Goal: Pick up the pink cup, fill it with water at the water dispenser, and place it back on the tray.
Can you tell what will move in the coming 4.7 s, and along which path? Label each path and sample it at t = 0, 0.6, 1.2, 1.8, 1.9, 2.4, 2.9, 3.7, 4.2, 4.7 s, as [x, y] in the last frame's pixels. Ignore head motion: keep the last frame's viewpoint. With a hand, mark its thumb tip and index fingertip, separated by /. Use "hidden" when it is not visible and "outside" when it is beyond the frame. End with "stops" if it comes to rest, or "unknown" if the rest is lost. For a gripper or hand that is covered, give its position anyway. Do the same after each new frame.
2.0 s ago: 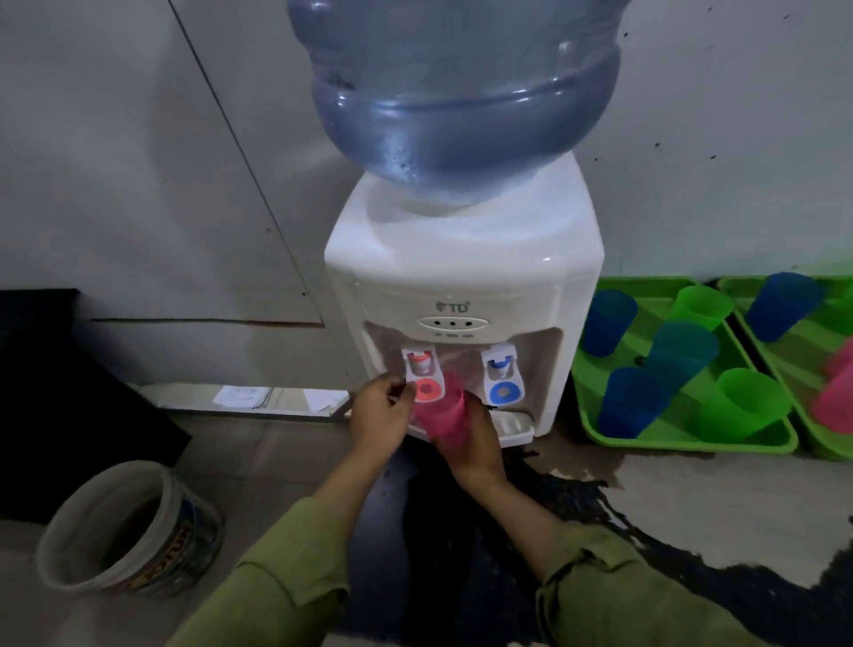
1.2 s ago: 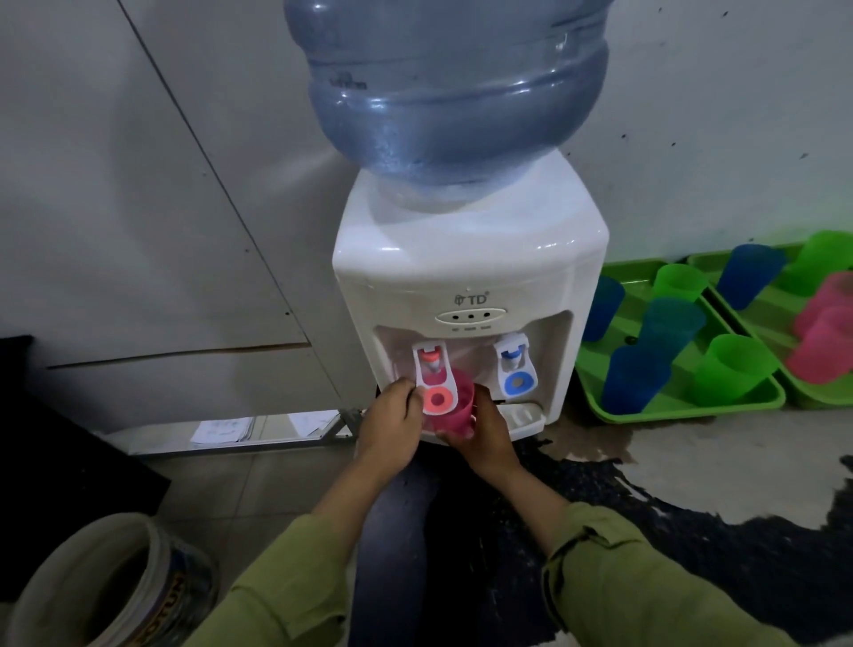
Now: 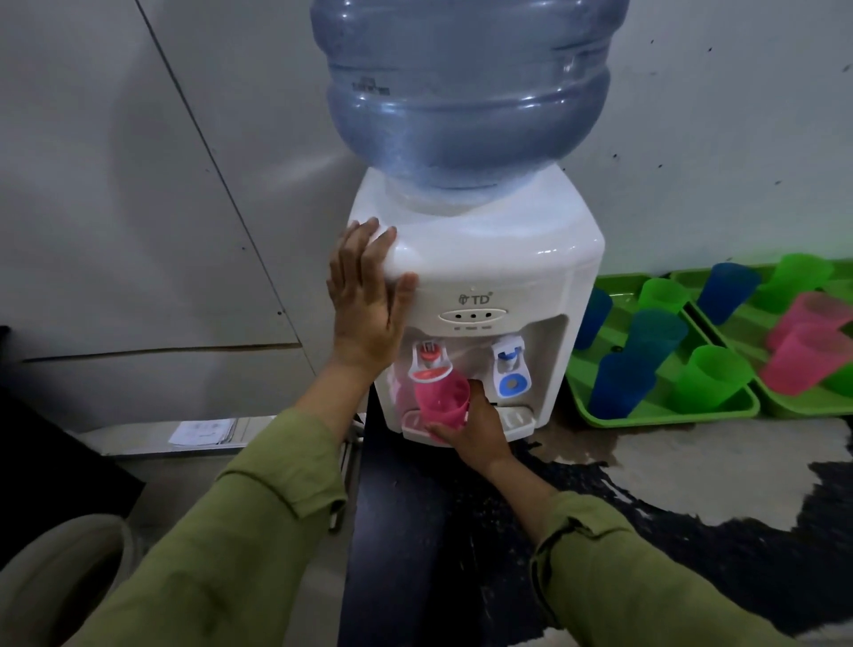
pink plastic cup: [444, 402] [440, 404] [440, 405] [439, 405] [438, 403] [439, 404] [440, 407] [443, 416] [463, 424] [602, 476]
red dispenser tap lever: [431, 372] [431, 372] [431, 372] [431, 372] [431, 372] [431, 372] [423, 392] [437, 388] stops
left hand: [407, 268]/[389, 234] [408, 268]/[391, 233] [407, 267]/[390, 233] [405, 278]/[382, 239] [400, 289]/[378, 255] [413, 364]/[407, 385] [408, 383]/[405, 397] [415, 383]/[414, 385] [425, 406]/[421, 412] [542, 470]/[536, 473]
right hand: [417, 425]/[451, 381] [414, 427]/[449, 383] [417, 428]/[447, 386] [415, 431]/[446, 384] [418, 432]/[446, 385] [419, 430]/[452, 386] [417, 428]/[448, 385] [418, 429]/[453, 395] [449, 456]/[479, 416] [606, 519]/[613, 452]

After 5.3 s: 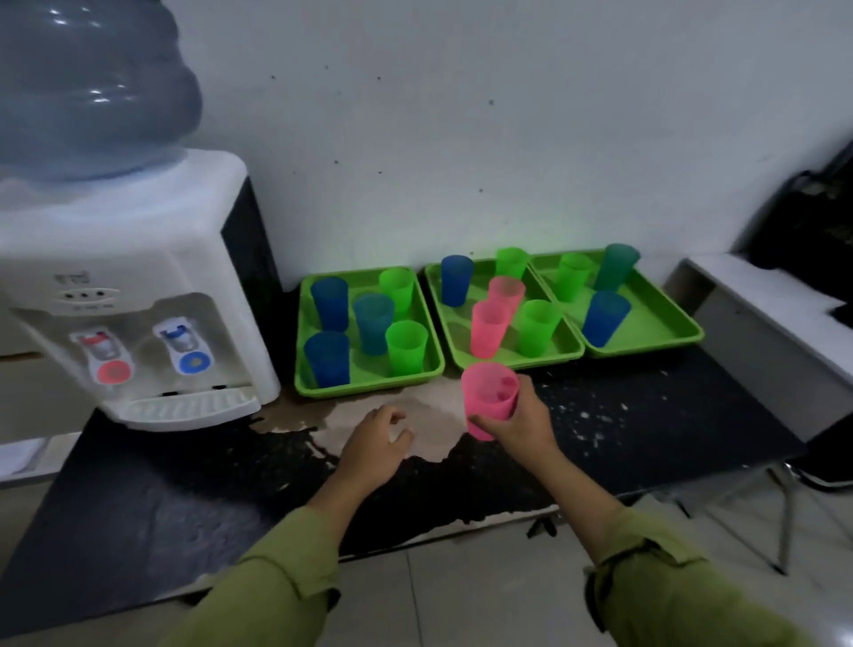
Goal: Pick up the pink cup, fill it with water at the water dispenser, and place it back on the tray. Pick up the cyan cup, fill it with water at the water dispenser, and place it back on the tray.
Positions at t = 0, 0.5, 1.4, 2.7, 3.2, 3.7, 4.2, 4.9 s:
pink plastic cup: [489, 398] [632, 355] [645, 313] [644, 320] stops
cyan plastic cup: [616, 267] [616, 267] [616, 267] [619, 264] [613, 270] [614, 238] [594, 231] [378, 308]
left hand: [411, 426]/[404, 414] [571, 381]/[561, 364] [614, 372]/[578, 342] [639, 264]/[612, 237] [639, 269]/[609, 244] [639, 244]/[616, 212] [635, 230]/[592, 198] [404, 304]/[360, 272]
right hand: [471, 421]/[500, 385] [617, 368]/[647, 342] [637, 320]/[656, 305] [655, 295]/[654, 276] [651, 297]/[651, 272] [662, 268]/[659, 252] [639, 247]/[638, 226] [432, 310]/[435, 281]

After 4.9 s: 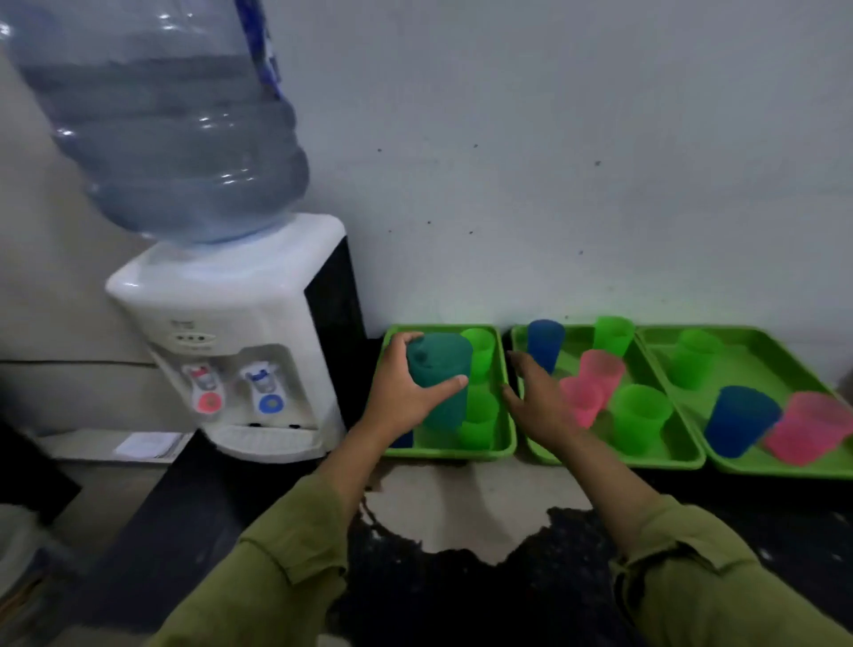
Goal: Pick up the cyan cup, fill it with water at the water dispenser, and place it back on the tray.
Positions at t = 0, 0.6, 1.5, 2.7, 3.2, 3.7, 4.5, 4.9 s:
cyan plastic cup: [441, 376] [298, 459] [265, 432] [264, 420] [279, 421] stops
blue dispenser tap lever: [269, 403] [269, 403] [269, 403] [265, 408] [234, 390] stops
left hand: [463, 381]/[423, 340] [316, 453]/[288, 426] [282, 428]/[263, 403] [279, 436]/[264, 406] [280, 439]/[274, 402] [284, 436]/[278, 400] [282, 433]/[271, 395] [283, 432]/[270, 395]
right hand: [500, 387]/[509, 354] [355, 406]/[365, 375] [285, 349]/[315, 321] [278, 406]/[285, 417] [251, 380]/[249, 406] [288, 370]/[334, 337] [289, 349]/[318, 324] [292, 351]/[319, 326]

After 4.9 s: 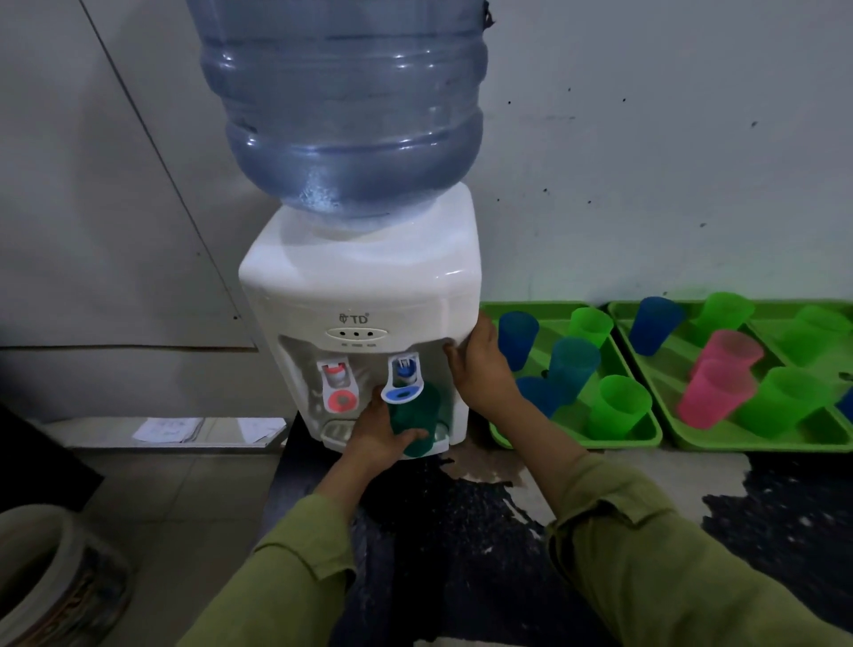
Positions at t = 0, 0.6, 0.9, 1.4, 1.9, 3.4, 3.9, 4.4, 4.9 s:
cyan plastic cup: [416, 418] [417, 417] [418, 415] [421, 420] [424, 423] [446, 450] [579, 430] [746, 331] outside
left hand: [426, 430]/[397, 388] [433, 431]/[404, 394] [433, 435]/[402, 392] [395, 426]/[397, 392] [387, 390]/[396, 403] [407, 475]/[403, 460] [516, 467]/[512, 450] [701, 366]/[696, 353] [842, 321]/[827, 308]
right hand: [449, 343]/[471, 313] [448, 341]/[470, 312] [451, 355]/[465, 323] [401, 456]/[437, 412] [400, 440]/[433, 407] [430, 486]/[460, 447] [568, 468]/[607, 428] [764, 357]/[804, 321] outside

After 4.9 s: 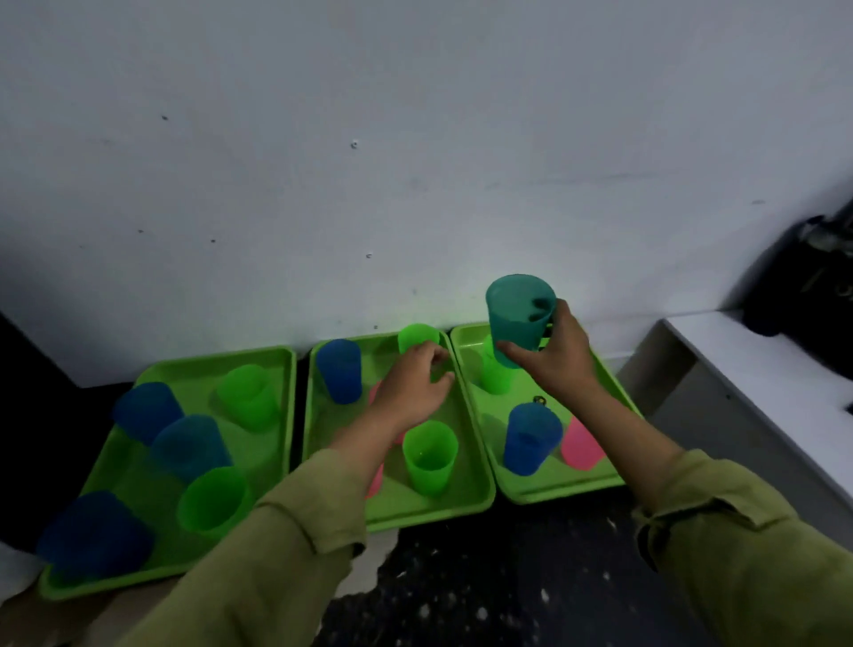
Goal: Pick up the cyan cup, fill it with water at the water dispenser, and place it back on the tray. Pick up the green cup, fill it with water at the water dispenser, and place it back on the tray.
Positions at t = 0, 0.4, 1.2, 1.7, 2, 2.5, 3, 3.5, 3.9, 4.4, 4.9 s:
cyan plastic cup: [520, 316] [561, 330] [549, 355] stops
green plastic cup: [497, 370] [497, 370] [497, 370] [503, 349] [486, 324] [266, 413] outside outside outside outside outside
left hand: [452, 373]/[447, 355] [493, 408]/[475, 378] [513, 381]/[470, 329] [523, 362]/[485, 328] [513, 340]/[470, 305] [288, 410]/[242, 368] outside outside outside outside outside
right hand: [499, 344]/[533, 308] [547, 342]/[578, 318] [548, 360]/[573, 343] [551, 362]/[583, 340] [541, 345]/[578, 329] [341, 381]/[368, 363] outside/[29, 500] outside outside outside outside

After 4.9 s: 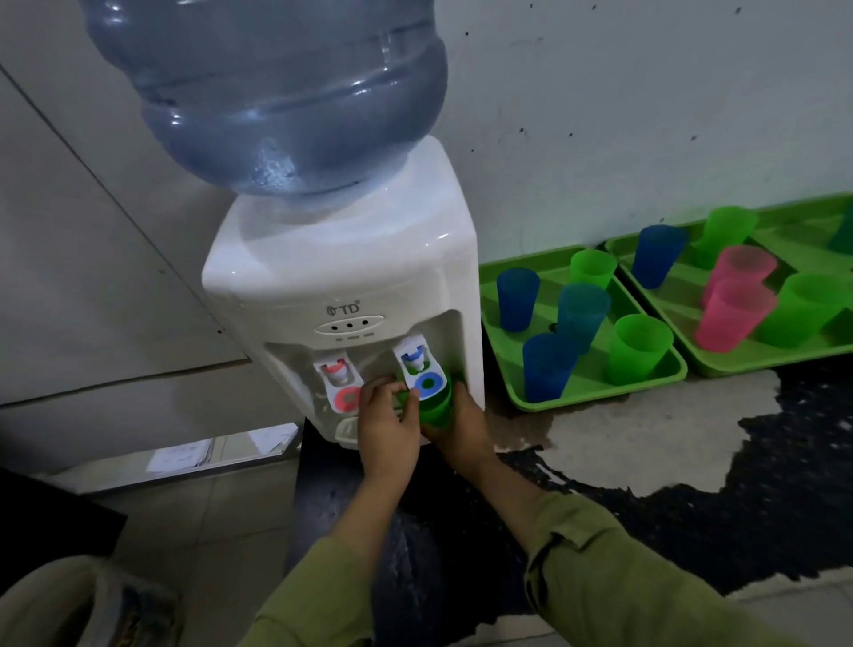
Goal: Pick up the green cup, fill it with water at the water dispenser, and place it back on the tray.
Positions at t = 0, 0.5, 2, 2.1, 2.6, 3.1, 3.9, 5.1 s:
green plastic cup: [435, 406] [436, 398] [431, 393] [432, 393] [432, 393] [432, 393] [431, 401] [517, 419]
blue dispenser tap lever: [428, 384] [418, 394] [399, 385] [401, 386] [401, 388] [402, 386] [427, 382] [427, 382]
left hand: [413, 393]/[406, 391] [394, 389]/[402, 403] [373, 380]/[383, 402] [376, 382]/[382, 406] [380, 383]/[380, 408] [380, 381]/[380, 408] [387, 398]/[395, 393] [461, 435]/[461, 427]
right hand: [411, 422]/[436, 395] [414, 426]/[441, 392] [418, 427]/[445, 391] [419, 427]/[447, 389] [419, 427]/[447, 389] [419, 427]/[447, 388] [419, 428]/[445, 390] [495, 450]/[531, 417]

